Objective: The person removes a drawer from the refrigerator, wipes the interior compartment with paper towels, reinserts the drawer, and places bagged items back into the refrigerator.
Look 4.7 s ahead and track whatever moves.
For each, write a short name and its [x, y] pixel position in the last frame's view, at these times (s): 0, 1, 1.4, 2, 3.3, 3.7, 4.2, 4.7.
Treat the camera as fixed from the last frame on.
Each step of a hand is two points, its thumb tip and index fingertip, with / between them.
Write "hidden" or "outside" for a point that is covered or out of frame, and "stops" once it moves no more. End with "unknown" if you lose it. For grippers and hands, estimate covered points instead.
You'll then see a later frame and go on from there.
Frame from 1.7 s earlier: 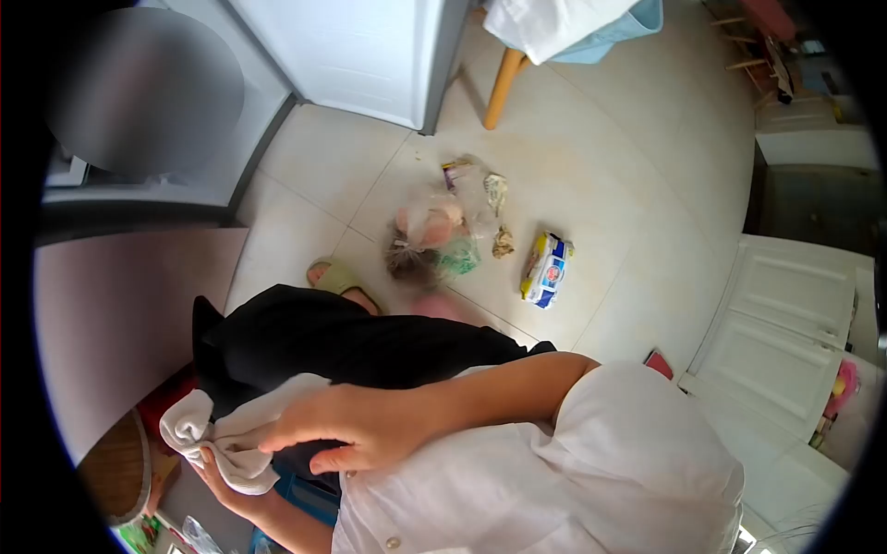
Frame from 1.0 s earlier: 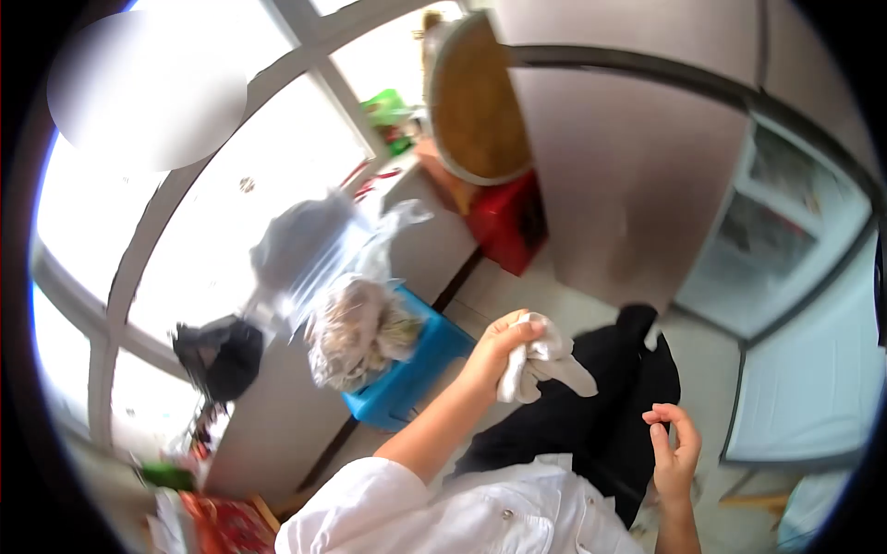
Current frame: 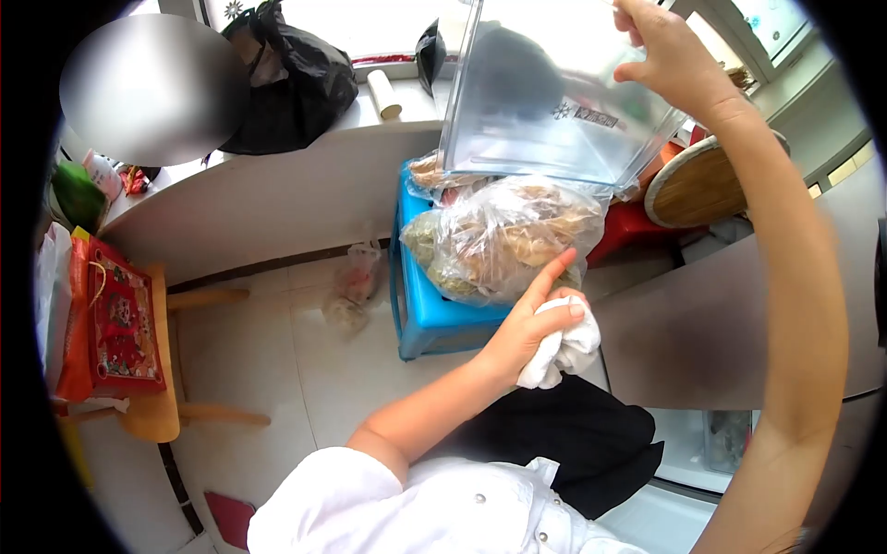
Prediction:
white cleaning cloth: [565, 343] [642, 457] [653, 513] [671, 431] [675, 443] [677, 443] [669, 429] [671, 362]
clear plastic fridge drawer: [554, 90] hidden hidden outside outside outside outside hidden
left hand: [578, 314]/[568, 257] [690, 450]/[705, 417] [704, 514]/[708, 510] [712, 435]/[711, 448] [711, 452]/[707, 457] [712, 452]/[708, 459] [714, 435]/[708, 436] [745, 381]/[735, 344]

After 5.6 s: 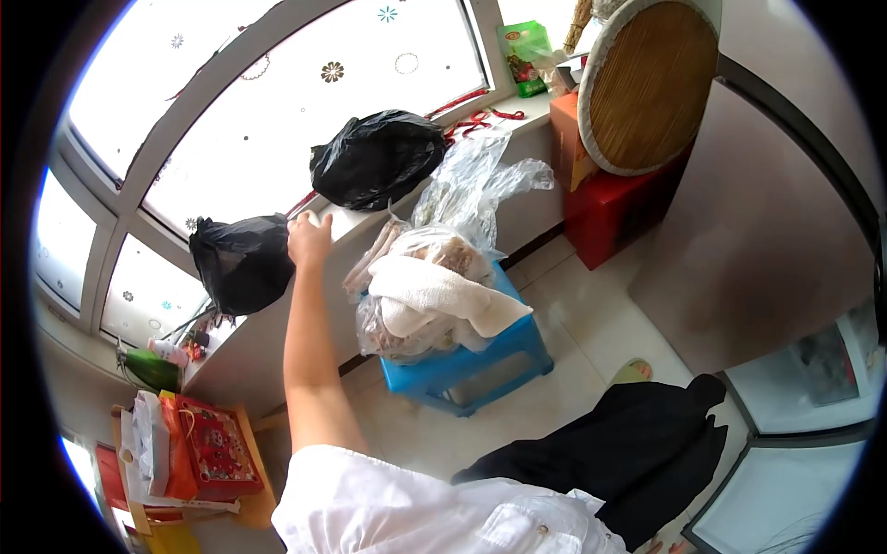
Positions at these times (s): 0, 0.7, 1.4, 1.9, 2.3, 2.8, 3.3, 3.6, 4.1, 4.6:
beige paper towel roll: [312, 222] [384, 261] [654, 451] [624, 445] [591, 420] [442, 314] [585, 420] [595, 421] [557, 323] [297, 217]
beige paper towel sheet: hidden hidden hidden [695, 506] [686, 515] [644, 516] [637, 447] [651, 472] [678, 493] [729, 500]
beige paper towel sheet: hidden hidden hidden hidden hidden hidden hidden [654, 429] [645, 484] [717, 493]
left hand: [327, 216]/[305, 214] [370, 297]/[373, 241] [660, 462]/[662, 441] [644, 445]/[644, 439] [632, 442]/[625, 393] [477, 313]/[456, 292] [601, 442]/[615, 408] [620, 443]/[632, 397] [587, 341]/[584, 322] [303, 223]/[282, 214]
right hand: [662, 538]/[684, 542] [712, 503]/[729, 495] [665, 459]/[673, 461] [726, 483]/[715, 471] [727, 505]/[698, 519] [718, 485]/[690, 499] [642, 486]/[655, 389] [662, 430]/[655, 411] [724, 450]/[703, 462] [766, 480]/[754, 484]

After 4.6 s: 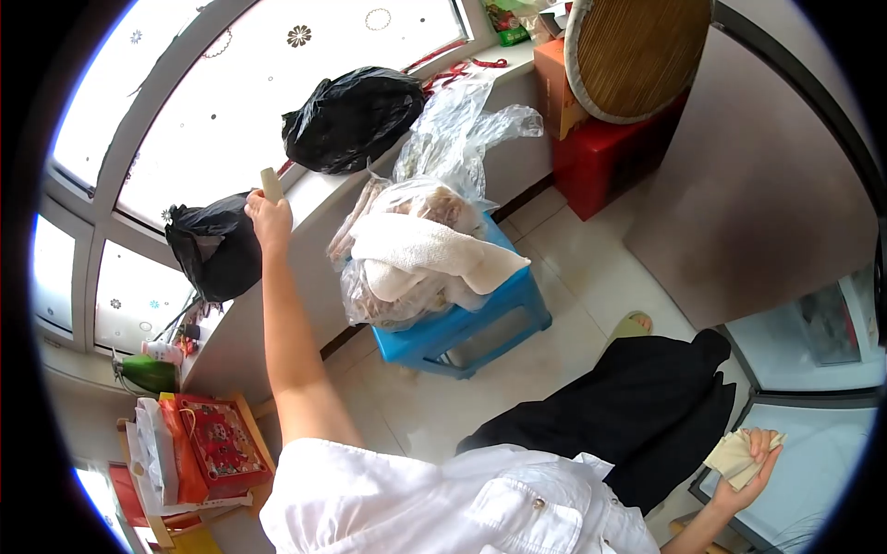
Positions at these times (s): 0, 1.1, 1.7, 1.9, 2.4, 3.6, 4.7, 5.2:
beige paper towel roll: [273, 190] [271, 191] [328, 216] [328, 216] hidden hidden hidden hidden
beige paper towel sheet: [744, 463] [734, 466] [745, 457] [746, 446] [767, 448] [772, 420] outside outside
beige paper towel sheet: [732, 454] [723, 459] [737, 455] [753, 436] [777, 429] [743, 318] [770, 282] [766, 277]
left hand: [279, 194]/[257, 188] [291, 195]/[276, 202] [426, 307]/[394, 288] [714, 460]/[758, 415] [775, 423]/[780, 422] [747, 336]/[744, 313] [778, 301]/[767, 276] [779, 301]/[767, 272]
right hand: [780, 442]/[769, 446] [774, 446]/[764, 444] [772, 456]/[766, 434] [768, 444]/[767, 409] [780, 448]/[778, 423] [777, 452]/[772, 439] [632, 429]/[628, 430] [623, 430]/[619, 431]

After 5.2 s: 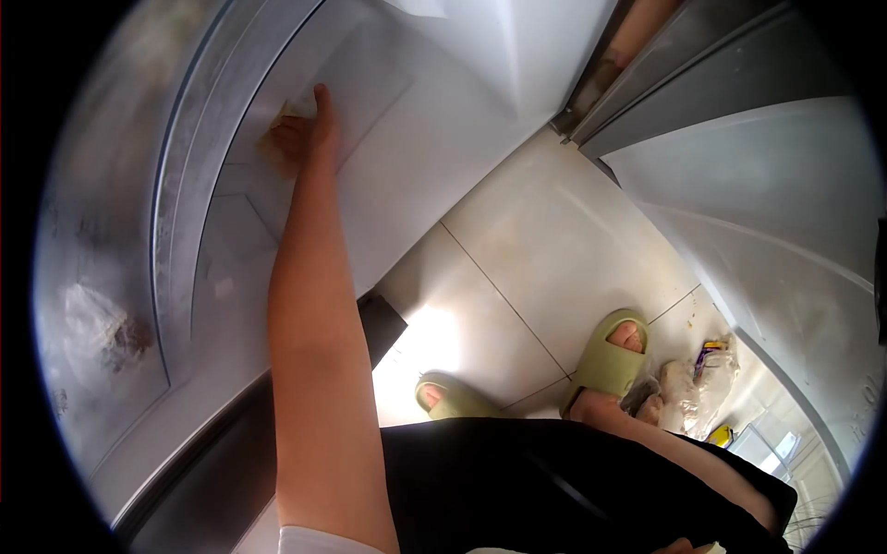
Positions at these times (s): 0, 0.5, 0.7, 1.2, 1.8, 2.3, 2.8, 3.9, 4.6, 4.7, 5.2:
beige paper towel sheet: [284, 138] [324, 87] [333, 74] [335, 68] [407, 45] [483, 114] [393, 181] [344, 154] [419, 71] [431, 68] [441, 174]
left hand: [327, 85]/[283, 123] [374, 56]/[333, 54] [345, 81]/[304, 85] [358, 59]/[325, 61] [435, 56]/[405, 36] [491, 145]/[498, 122] [355, 194]/[363, 181] [355, 162]/[325, 153] [467, 97]/[417, 74] [462, 100]/[438, 70] [409, 171]/[421, 170]
right hand: [574, 402]/[576, 402] [575, 398]/[576, 393] [575, 391]/[575, 388] [575, 396]/[574, 397] [575, 401]/[577, 400] [576, 391]/[579, 385] [573, 397]/[575, 392] [575, 382]/[574, 377] [571, 389]/[573, 382] [571, 399]/[574, 392] [576, 388]/[579, 377]

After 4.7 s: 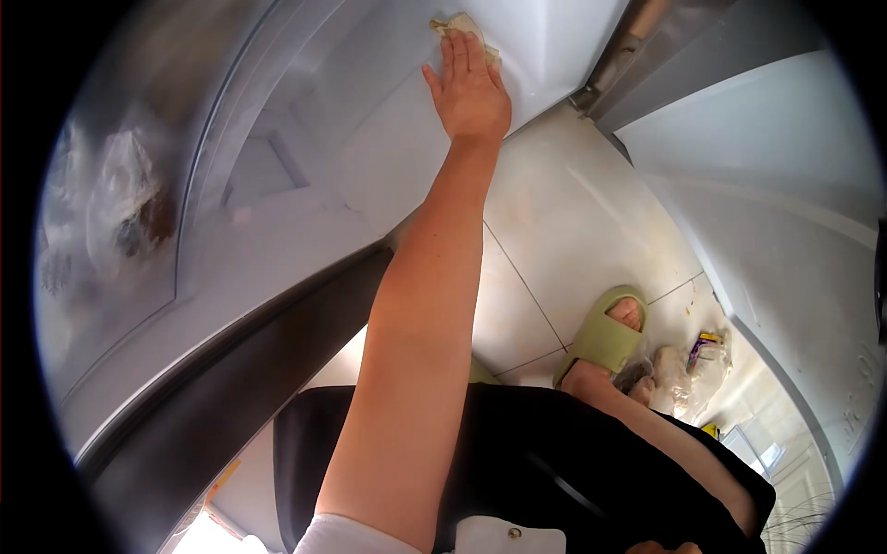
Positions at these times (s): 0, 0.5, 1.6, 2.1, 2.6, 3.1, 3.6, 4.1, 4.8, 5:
beige paper towel sheet: [464, 35] [464, 128] [381, 105] [361, 130] [515, 129] [316, 95] [310, 81] [364, 122] [356, 39] [359, 26]
left hand: [490, 66]/[470, 37] [436, 121]/[446, 124] [446, 103]/[392, 96] [422, 113]/[364, 117] [487, 152]/[513, 129] [350, 99]/[311, 100] [350, 71]/[304, 80] [413, 130]/[365, 122] [409, 27]/[351, 38] [405, 3]/[350, 27]
right hand: [565, 374]/[569, 368] [571, 363]/[575, 352] [569, 368]/[571, 361] [571, 366]/[574, 356] [573, 356]/[580, 342] [568, 378]/[570, 375] [570, 375]/[571, 373] [570, 364]/[573, 361] [566, 382]/[567, 384] [566, 388]/[568, 389]

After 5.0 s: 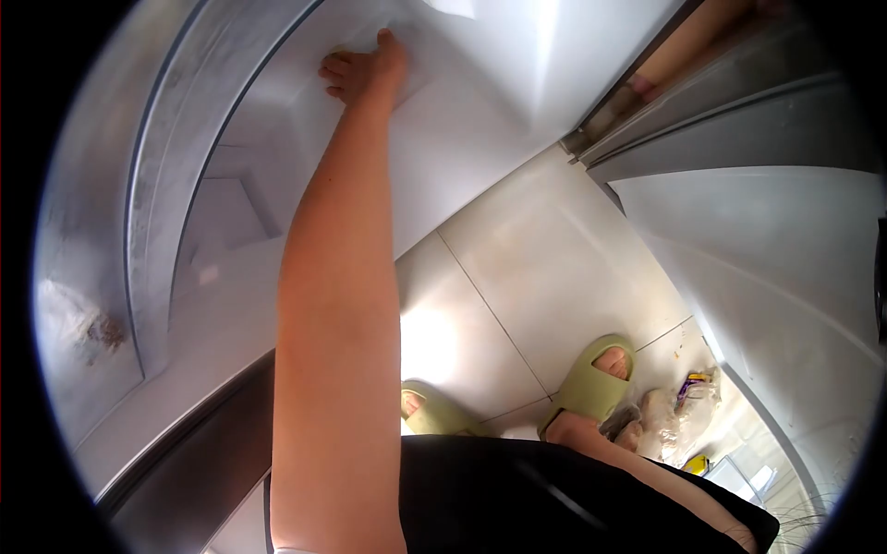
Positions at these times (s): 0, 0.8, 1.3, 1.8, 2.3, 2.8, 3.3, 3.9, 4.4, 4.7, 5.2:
beige paper towel sheet: [335, 57] [391, 11] [499, 114] [427, 93] [541, 224] [428, 33] [616, 204] outside [339, 40] outside [322, 6]
left hand: [385, 31]/[326, 57] [409, 29]/[397, 7] [498, 155]/[499, 117] [415, 105]/[426, 88] [530, 225]/[549, 215] [424, 38]/[421, 29] [579, 219]/[570, 168] outside [343, 31]/[338, 25] outside outside
right hand: [551, 432]/[554, 432] [554, 426]/[557, 427] [551, 425]/[553, 428] [553, 409]/[553, 408] [554, 410]/[554, 409] [552, 423]/[552, 423] [552, 416]/[552, 414] [554, 413]/[553, 410] [554, 408]/[555, 403] [556, 413]/[555, 409] [555, 413]/[561, 399]

